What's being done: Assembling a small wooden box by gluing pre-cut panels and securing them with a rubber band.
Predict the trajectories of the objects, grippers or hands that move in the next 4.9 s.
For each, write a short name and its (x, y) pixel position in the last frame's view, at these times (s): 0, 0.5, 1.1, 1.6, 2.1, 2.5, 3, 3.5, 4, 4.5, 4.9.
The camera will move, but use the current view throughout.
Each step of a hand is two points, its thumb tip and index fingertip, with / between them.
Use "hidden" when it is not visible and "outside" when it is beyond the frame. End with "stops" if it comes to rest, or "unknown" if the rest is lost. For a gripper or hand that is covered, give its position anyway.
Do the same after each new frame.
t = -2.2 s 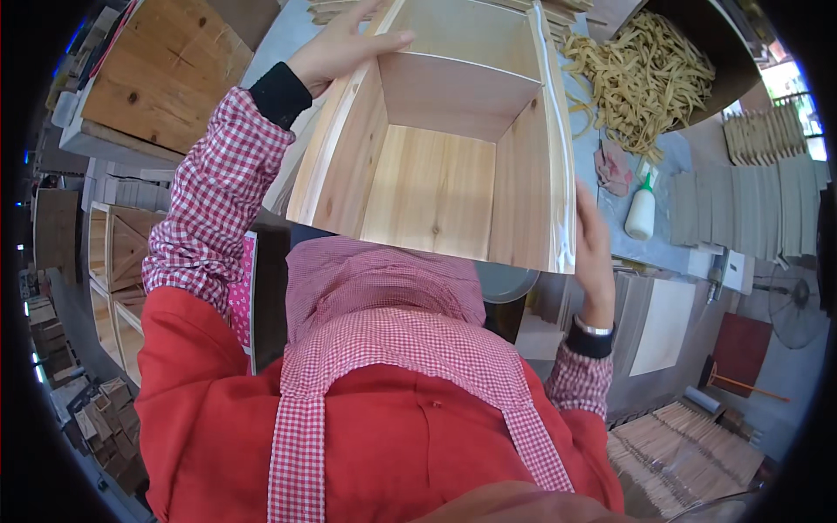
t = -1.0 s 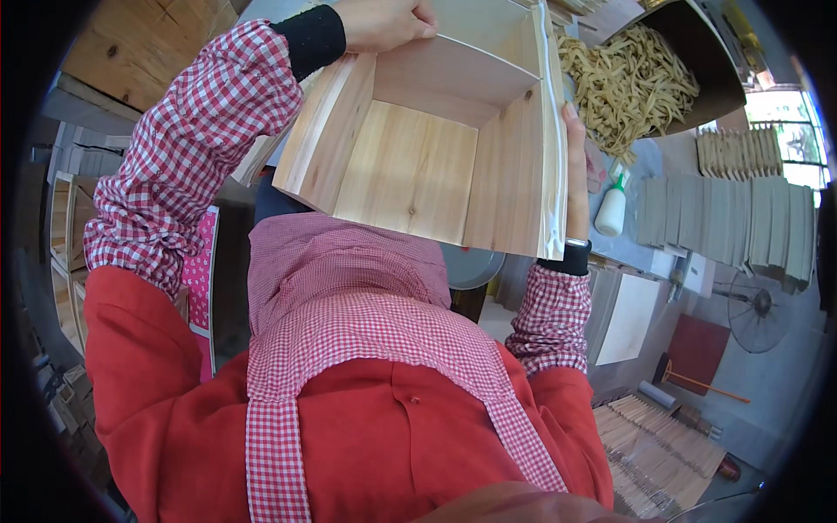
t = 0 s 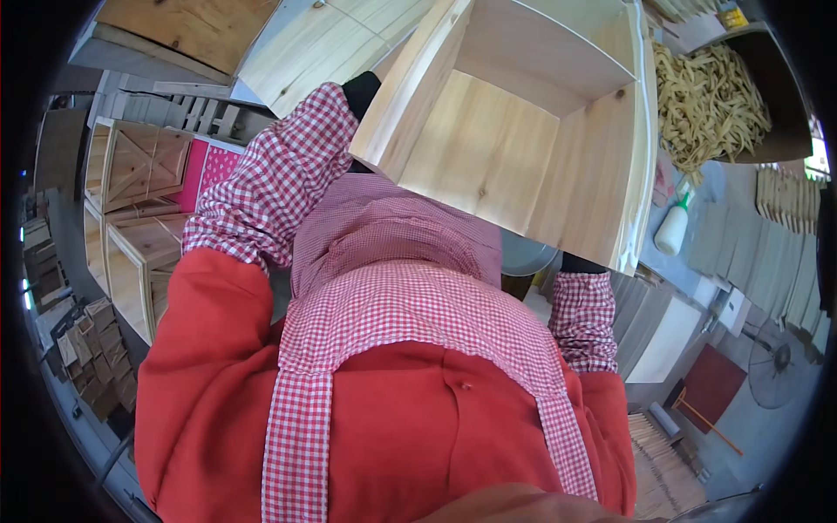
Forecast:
wooden box with divider: (510, 124) (525, 115) (480, 201) stops
framed wooden panel: (333, 46) (333, 46) (312, 16) outside (574, 46) (537, 53) (523, 72) (546, 116) (554, 96) (546, 76) (546, 76)
left hand: (396, 43)/(421, 39) (323, 77)/(315, 74) (256, 19)/(272, 12) (581, 218)/(661, 159) (455, 189)/(435, 100) (424, 136)/(425, 67) (410, 127)/(422, 80) (383, 117)/(395, 73) (361, 118)/(377, 73) (322, 146)/(343, 71) (285, 145)/(287, 99)
right hand: (584, 193)/(583, 184) (608, 198)/(615, 187) (672, 241)/(661, 219) (595, 377)/(634, 411) (657, 191)/(646, 129) (633, 186)/(608, 124) (619, 185)/(597, 122) (615, 232)/(661, 202) (603, 230)/(637, 202) (649, 159)/(660, 141) (659, 73)/(660, 77)

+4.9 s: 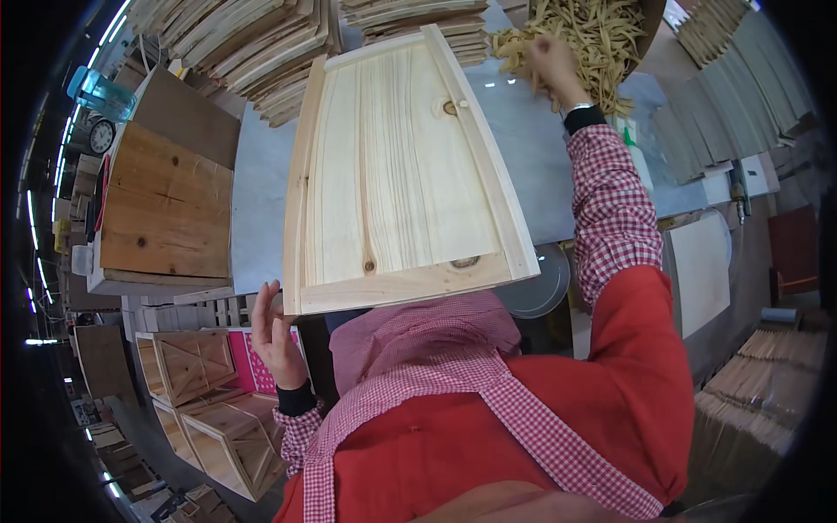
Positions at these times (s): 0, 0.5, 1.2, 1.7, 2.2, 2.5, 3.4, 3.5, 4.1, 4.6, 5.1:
framed wooden panel: (395, 170) (395, 170) (395, 170) (395, 170) (395, 170) (395, 170) (395, 170) (395, 170) (389, 158) (364, 174) (397, 180)
tan rubber band: hidden hidden (592, 27) (366, 372) (392, 377) (418, 307) (414, 222) (427, 216) (406, 164) (339, 235) (356, 130)
left hand: (276, 317)/(264, 283) (288, 304)/(274, 275) (251, 298)/(232, 266) (353, 368)/(350, 351) (352, 387)/(321, 386) (318, 311)/(313, 304) (356, 336)/(358, 334) (428, 318)/(449, 310) (530, 269)/(555, 238) (346, 302)/(320, 279) (332, 301)/(318, 278)
right hand: (529, 54)/(535, 56) (543, 27)/(546, 35) (576, 12)/(579, 13) (376, 414)/(382, 402) (525, 409)/(522, 374) (587, 252)/(593, 257) (527, 228)/(526, 212) (527, 226)/(523, 210) (509, 109)/(509, 109) (406, 211)/(392, 196) (373, 83)/(383, 76)

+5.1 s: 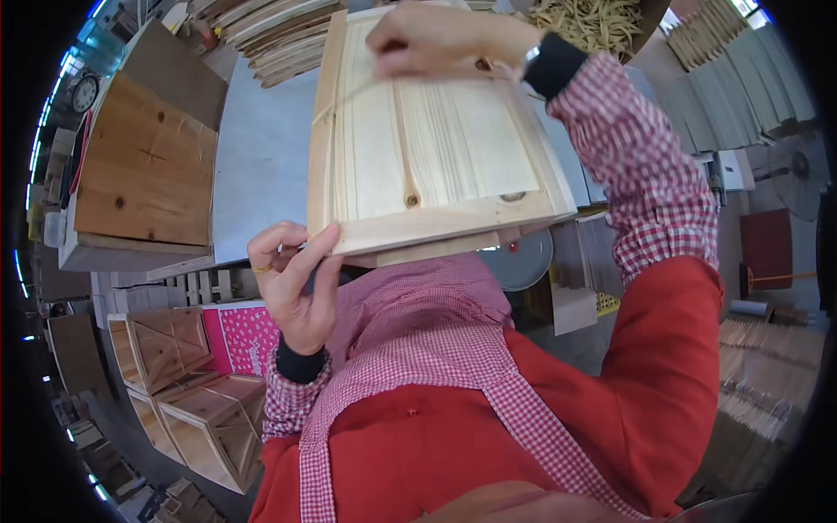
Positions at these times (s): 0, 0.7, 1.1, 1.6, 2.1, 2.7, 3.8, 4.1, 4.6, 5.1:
wooden box with divider: (432, 248) (432, 248) (432, 248) (432, 248) (432, 248) (432, 248) (493, 234) (499, 231) (430, 241) (411, 171)
framed wooden panel: (418, 131) (423, 128) (395, 135) (395, 135) (395, 135) (395, 135) (418, 123) (413, 118) (410, 120) (403, 135)
tan rubber band: (379, 78) (404, 101) stops
tan rubber band: hidden hidden hidden (472, 253) (428, 185) (439, 233) (511, 170) (509, 182) (398, 208) (398, 208)
left hand: (338, 257)/(329, 229) (352, 242)/(345, 208) (358, 291)/(315, 244) (437, 322)/(432, 289) (292, 289)/(270, 293) (336, 275)/(351, 250) (483, 218)/(486, 168) (485, 222)/(489, 185) (332, 41)/(345, 60) (327, 46)/(334, 69)
right hand: (391, 40)/(401, 35) (517, 82)/(516, 79) (629, 79)/(634, 73) (458, 297)/(465, 292) (631, 215)/(628, 220) (530, 224)/(537, 226) (548, 198)/(553, 173) (546, 205)/(550, 180) (453, 32)/(459, 37) (445, 24)/(458, 28)

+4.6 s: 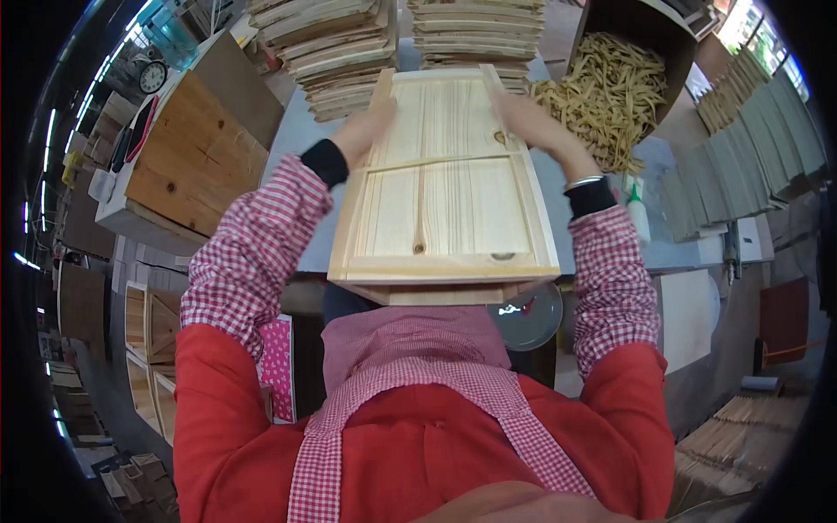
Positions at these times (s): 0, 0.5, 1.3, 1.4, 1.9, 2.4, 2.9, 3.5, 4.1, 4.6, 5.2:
wooden box with divider: (442, 288) (434, 223) (403, 144) (404, 149) (386, 152) (486, 216) (348, 242) (418, 161) (414, 111) (420, 105) (418, 117)
left hand: (382, 94)/(392, 112) (377, 99)/(381, 120) (301, 142)/(322, 147) (298, 167)/(319, 171) (473, 133)/(477, 27) (563, 117)/(553, 108) (227, 123)/(223, 90) (384, 162)/(391, 177) (307, 167)/(306, 136) (285, 176)/(295, 144) (354, 24)/(376, 35)
right hand: (487, 100)/(494, 104) (478, 94)/(492, 97) (463, 153)/(521, 95) (460, 182)/(511, 126) (485, 162)/(473, 175) (516, 190)/(512, 204) (540, 102)/(542, 78) (603, 99)/(608, 100) (596, 150)/(595, 147) (551, 159)/(549, 153) (505, 23)/(508, 42)

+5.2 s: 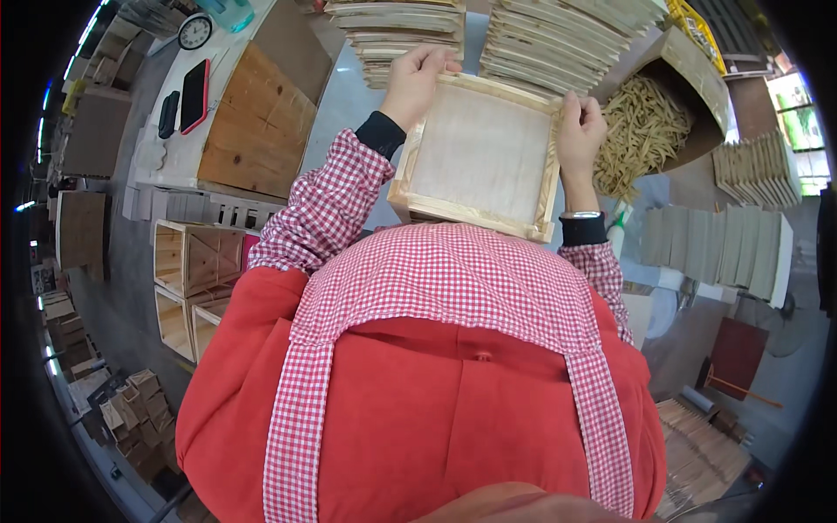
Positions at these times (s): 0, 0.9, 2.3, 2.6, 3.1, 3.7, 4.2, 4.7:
wooden box with divider: (477, 154) (457, 131) (441, 162) (436, 162) (441, 156) (461, 156) stops
tan rubber band: hidden hidden hidden hidden (659, 115) (543, 72) (469, 79) (471, 167)
left hand: (439, 49)/(454, 59) (355, 71)/(379, 77) (389, 53)/(406, 73) (376, 57)/(394, 76) (386, 53)/(402, 70) (477, 62)/(467, 3) (372, 78)/(353, 79) (367, 169)/(364, 161)
right hand: (567, 94)/(563, 107) (557, 137)/(545, 144) (557, 105)/(552, 108) (602, 153)/(608, 155) (650, 107)/(648, 112) (547, 71)/(550, 72) (564, 107)/(593, 119) (557, 212)/(582, 209)

